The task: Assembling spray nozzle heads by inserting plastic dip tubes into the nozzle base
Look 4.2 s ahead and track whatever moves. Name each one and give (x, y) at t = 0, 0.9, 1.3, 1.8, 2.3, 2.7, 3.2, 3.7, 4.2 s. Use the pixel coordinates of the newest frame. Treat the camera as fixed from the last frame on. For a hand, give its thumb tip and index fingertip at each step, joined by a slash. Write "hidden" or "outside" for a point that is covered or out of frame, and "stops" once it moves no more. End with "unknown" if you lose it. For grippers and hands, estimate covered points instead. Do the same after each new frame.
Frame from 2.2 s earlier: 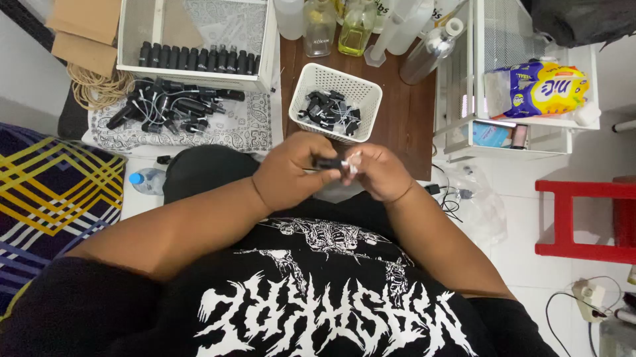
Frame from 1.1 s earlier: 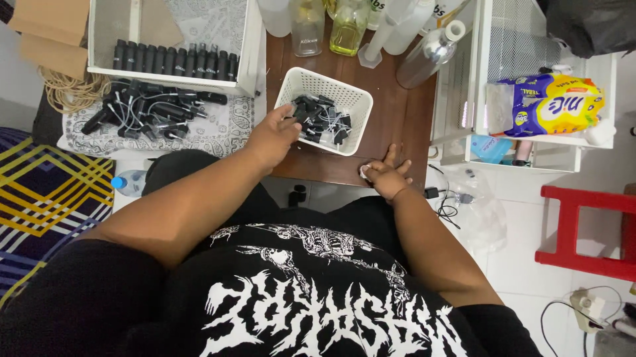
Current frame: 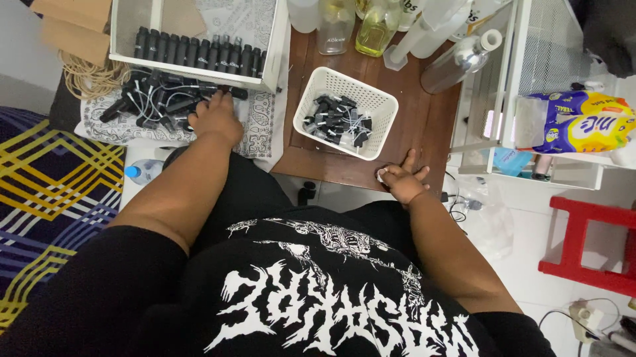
black spray nozzle head: hidden hidden hidden (214, 87) (233, 104) (272, 165) hidden hidden hidden
crumpled white tissue: (382, 176) (382, 174) (382, 175) (384, 174) (391, 177) (434, 159) (341, 201) (342, 198) (406, 167)
thin plastic dip tube: hidden hidden hidden (188, 50) (198, 45) (279, 119) (377, 186) (368, 187) (350, 194)
small clear nozzle cap: hidden hidden hidden hidden (241, 116) (266, 184) hidden hidden hidden
left hand: (232, 118)/(228, 96) (238, 105)/(240, 100) (217, 84)/(218, 82) (196, 62)/(195, 62) (222, 68)/(239, 52) (276, 131)/(298, 128) (343, 212)/(332, 214) (331, 218)/(322, 217) (316, 221)/(314, 217)
right hand: (379, 172)/(381, 175) (379, 172)/(381, 174) (380, 173)/(383, 173) (381, 171)/(380, 171) (388, 170)/(387, 172) (439, 153)/(431, 148) (342, 216)/(333, 193) (346, 193)/(341, 197) (414, 164)/(405, 172)

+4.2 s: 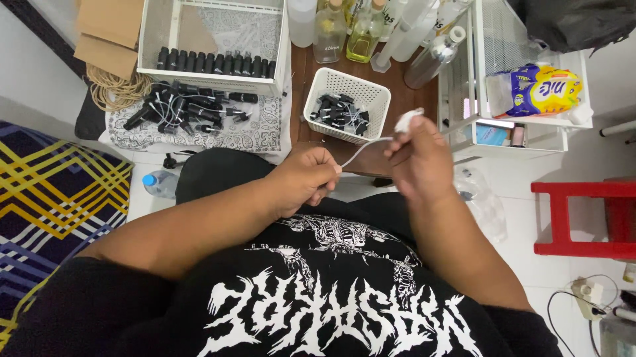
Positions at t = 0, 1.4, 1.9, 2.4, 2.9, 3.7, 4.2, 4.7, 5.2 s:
black spray nozzle head: hidden (323, 165) (320, 155) (318, 145) (348, 148) (365, 154) (337, 131) (326, 143) (336, 156)
crumpled white tissue: (407, 121) (373, 147) (400, 125) (349, 167) (359, 173) hidden hidden (384, 160) (369, 170)
thin plastic dip tube: (365, 147) (358, 154) (363, 151) (319, 110) (329, 102) (335, 121) (333, 105) (312, 104) (330, 116)
small clear nozzle cap: hidden hidden hidden (316, 155) hidden hidden (382, 147) (368, 151) (352, 154)
left hand: (338, 174)/(335, 172) (339, 166)/(338, 166) (335, 162)/(336, 163) (317, 132)/(326, 124) (346, 144)/(357, 131) (364, 141)/(367, 138) (333, 113)/(334, 122) (318, 124)/(329, 125) (359, 163)/(346, 153)
right hand: (413, 118)/(407, 125) (368, 144)/(372, 147) (397, 123)/(397, 125) (333, 153)/(329, 149) (354, 154)/(342, 167) (364, 159)/(376, 157) (378, 154)/(387, 144) (374, 156)/(377, 154) (353, 180)/(353, 151)

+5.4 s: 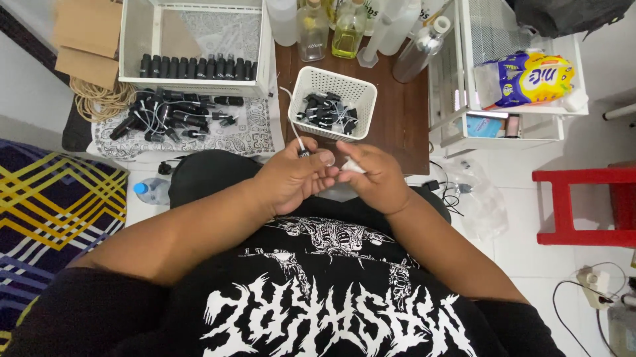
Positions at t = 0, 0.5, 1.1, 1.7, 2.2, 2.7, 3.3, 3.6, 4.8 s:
black spray nozzle head: (304, 155) (306, 167) (313, 181) (309, 183) (308, 182) (301, 168) (302, 173) (305, 174) hidden
crumpled white tissue: (353, 166) (381, 161) (357, 166) (344, 175) (341, 173) (341, 176) (341, 179) (341, 178) (344, 168)
thin plastic dip tube: (290, 112) (300, 106) (304, 121) (296, 127) (290, 115) (286, 143) (288, 150) (296, 138) (330, 139)
small clear nozzle cap: (326, 158) (325, 155) (336, 168) (334, 173) (333, 171) (334, 175) (333, 178) (333, 177) (337, 167)
left hand: (328, 156)/(315, 147) (325, 149)/(314, 145) (337, 167)/(325, 161) (335, 167)/(317, 165) (333, 164)/(313, 165) (338, 176)/(313, 170) (338, 185)/(314, 178) (342, 185)/(320, 179) (334, 159)/(334, 168)
right hand: (337, 179)/(339, 147) (381, 168)/(367, 157) (351, 172)/(356, 152) (346, 179)/(345, 166) (348, 178)/(345, 168) (350, 180)/(345, 173) (351, 183)/(351, 179) (352, 177)/(353, 178) (351, 170)/(353, 169)

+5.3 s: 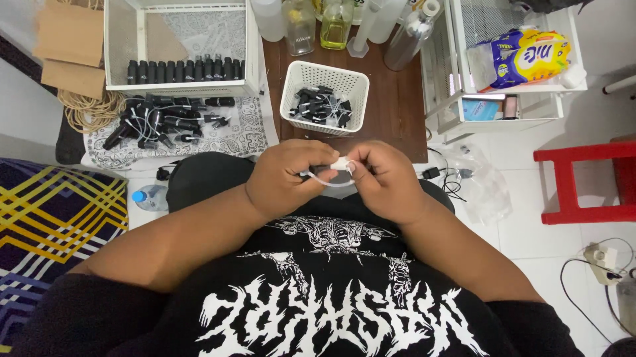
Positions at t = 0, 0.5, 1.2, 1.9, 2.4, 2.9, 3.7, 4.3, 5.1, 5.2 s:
black spray nozzle head: (303, 175) (303, 169) (302, 163) (306, 165) (299, 161) (303, 164) (299, 156) (303, 162) (302, 128) (303, 121)
crumpled white tissue: (342, 165) (339, 158) (339, 159) (340, 164) (334, 157) (333, 162) (334, 153) (335, 161) (366, 147) (368, 148)
thin plastic dip tube: (331, 184) (335, 139) (337, 143) (346, 150) (319, 132) (328, 136) (321, 127) (331, 137) (301, 83) (298, 78)
small clear nozzle cap: (336, 164) (333, 157) (332, 159) (334, 163) (326, 154) (328, 160) (326, 151) (330, 158) (311, 104) (320, 100)
left hand: (336, 170)/(336, 159) (333, 157)/(328, 162) (331, 157)/(327, 157) (335, 169)/(332, 153) (328, 159)/(324, 146) (332, 164)/(331, 153) (328, 152)/(326, 145) (334, 160)/(332, 150) (312, 104)/(309, 113) (310, 97)/(313, 104)
right hand: (348, 160)/(347, 163) (348, 156)/(348, 157) (346, 156)/(346, 158) (345, 159)/(347, 165) (341, 167)/(344, 145) (343, 165)/(341, 162) (343, 159)/(341, 143) (340, 163)/(342, 164) (370, 150)/(381, 151) (373, 152)/(386, 153)

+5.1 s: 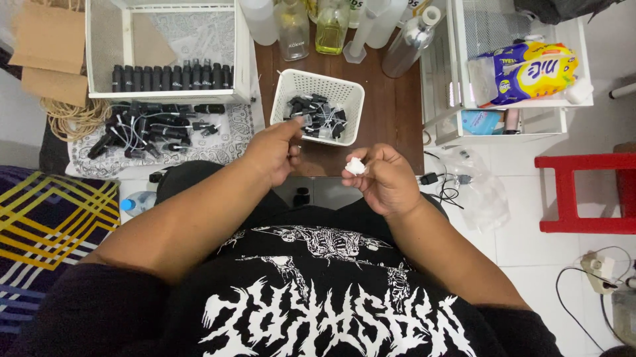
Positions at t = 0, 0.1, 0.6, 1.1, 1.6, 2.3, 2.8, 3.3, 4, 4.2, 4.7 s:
black spray nozzle head: (290, 145) (291, 136) (318, 132) (340, 172) (338, 179) (335, 187) (332, 187) (315, 179) hidden hidden hidden
crumpled white tissue: (356, 167) (359, 167) (372, 174) hidden hidden hidden hidden (346, 190) (330, 175) (334, 177) (356, 166)
thin plastic dip tube: (289, 98) (287, 92) (314, 91) hidden hidden hidden hidden (329, 145) (358, 160) (362, 174) (353, 167)
left hand: (301, 120)/(298, 129) (299, 112)/(303, 118) (312, 121)/(322, 110) (340, 161)/(346, 155) (338, 175)/(338, 173) (334, 183)/(331, 180) (334, 186)/(337, 177) (318, 167)/(322, 162) (326, 175)/(323, 184) (329, 178)/(322, 191) (327, 185)/(325, 189)
right hand: (360, 170)/(372, 172) (364, 171)/(377, 174) (368, 151)/(370, 149) (326, 184)/(328, 161) (324, 181)/(327, 166) (319, 192)/(320, 177) (319, 197)/(321, 180) (320, 197)/(341, 142) (329, 181)/(327, 170) (329, 179)/(327, 171) (352, 163)/(349, 160)

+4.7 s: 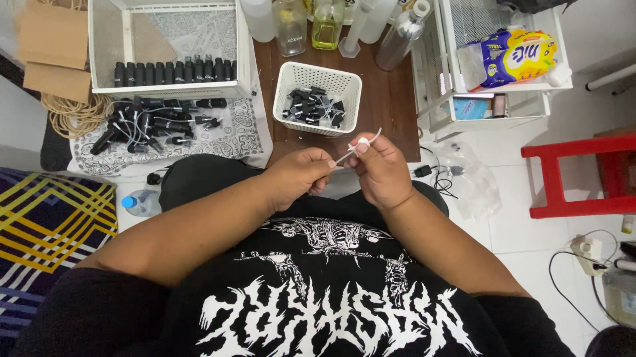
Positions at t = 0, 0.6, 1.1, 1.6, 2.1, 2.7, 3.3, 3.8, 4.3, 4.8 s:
black spray nozzle head: hidden (311, 182) (311, 173) (296, 163) (280, 152) (298, 147) (306, 154) (302, 156) (307, 168) (320, 157)
crumpled white tissue: (361, 146) (395, 125) (343, 156) hidden hidden (327, 124) (317, 148) (320, 158) (321, 165) (337, 160)
thin plastic dip tube: (358, 148) (355, 146) (350, 132) (349, 128) (384, 82) hidden hidden hidden hidden hidden
left hand: (333, 166)/(331, 170) (327, 164)/(327, 168) (327, 151)/(327, 157) (326, 148)/(327, 159) (288, 138)/(291, 145) (294, 145)/(300, 140) (302, 155)/(302, 150) (304, 165)/(303, 144) (295, 144)/(295, 189) (315, 161)/(313, 160)
right hand: (357, 143)/(353, 141) (398, 117)/(394, 117) (342, 154)/(333, 146) (331, 136)/(333, 141) (367, 89)/(367, 94) (327, 135)/(323, 119) (316, 157)/(311, 139) (316, 159)/(311, 149) (318, 166)/(314, 159) (333, 161)/(330, 152)

